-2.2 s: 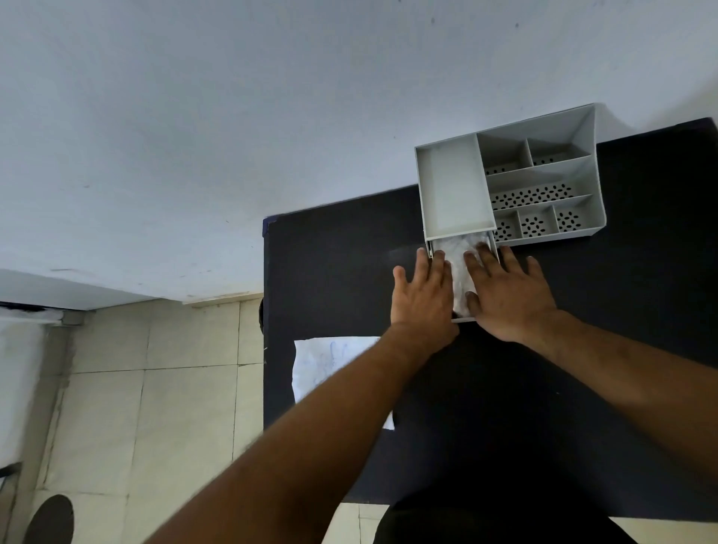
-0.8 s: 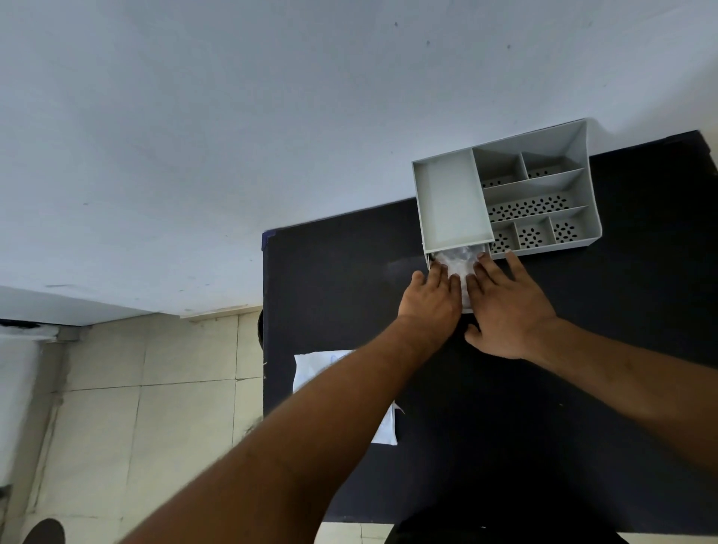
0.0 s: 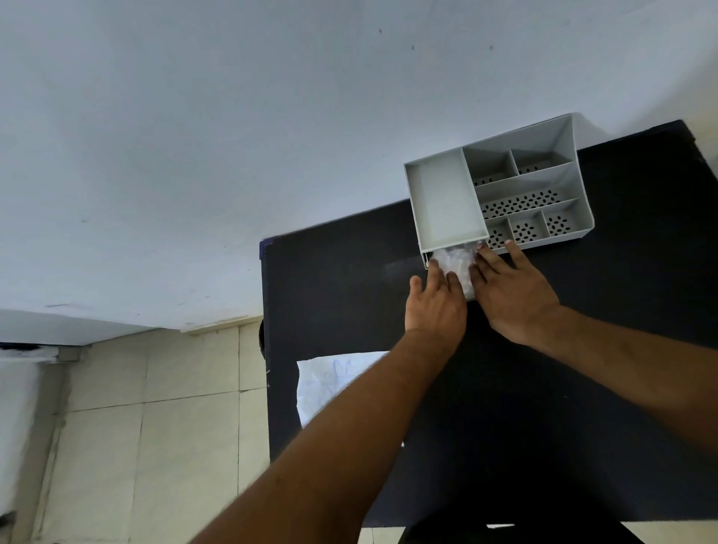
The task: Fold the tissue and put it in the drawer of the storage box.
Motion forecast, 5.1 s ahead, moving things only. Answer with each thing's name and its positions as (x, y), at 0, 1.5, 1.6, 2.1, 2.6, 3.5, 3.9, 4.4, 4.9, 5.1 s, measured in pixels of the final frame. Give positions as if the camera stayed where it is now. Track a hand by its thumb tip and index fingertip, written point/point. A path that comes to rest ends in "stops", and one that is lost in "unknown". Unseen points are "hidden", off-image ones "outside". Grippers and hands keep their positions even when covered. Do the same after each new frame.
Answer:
small grey storage box drawer: (462, 279) (459, 277) (460, 276) (454, 276) (453, 267) (454, 267) (454, 262) (456, 261) (458, 255) (461, 255)
left hand: (454, 305)/(445, 269) (454, 304)/(445, 266) (455, 306)/(444, 266) (440, 300)/(442, 266) (441, 289)/(442, 262) (434, 287)/(438, 276) (442, 281)/(444, 265) (442, 275)/(445, 258) (436, 264)/(443, 242) (437, 265)/(447, 235)
right hand: (479, 300)/(474, 258) (477, 295)/(472, 258) (477, 295)/(471, 257) (476, 290)/(461, 252) (468, 298)/(456, 262) (479, 290)/(467, 258) (472, 278)/(456, 250) (485, 279)/(473, 262) (480, 248)/(474, 236) (484, 256)/(467, 232)

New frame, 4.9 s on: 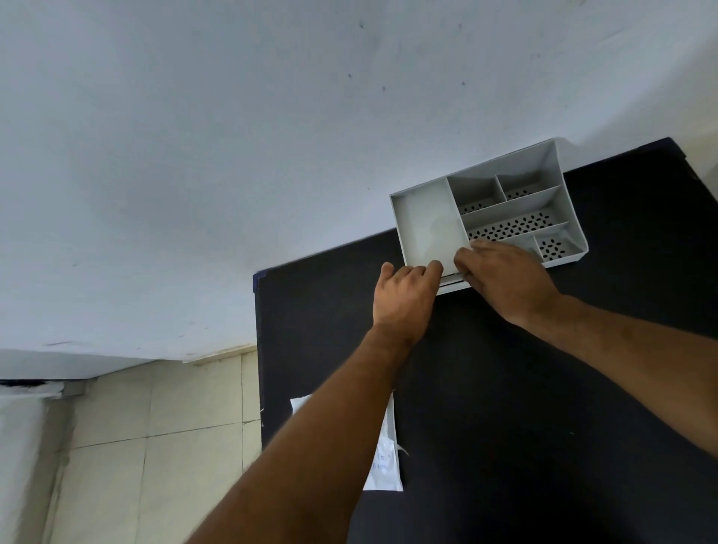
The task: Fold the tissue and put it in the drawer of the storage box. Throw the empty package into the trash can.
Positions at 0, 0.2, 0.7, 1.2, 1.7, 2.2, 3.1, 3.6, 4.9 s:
empty white tissue package: (383, 455) (383, 455) (383, 455) (383, 455) (349, 462) (307, 501) outside outside (189, 411)
left hand: (426, 296)/(431, 273) (426, 296)/(435, 266) (427, 316)/(429, 271) (350, 395)/(325, 355) (340, 492)/(316, 435) (296, 492)/(291, 491) outside outside (150, 427)/(160, 412)
right hand: (468, 279)/(462, 266) (474, 286)/(456, 262) (451, 297)/(446, 245) (372, 400)/(349, 349) (343, 484)/(317, 411) (297, 479)/(287, 468) outside outside (185, 412)/(181, 410)

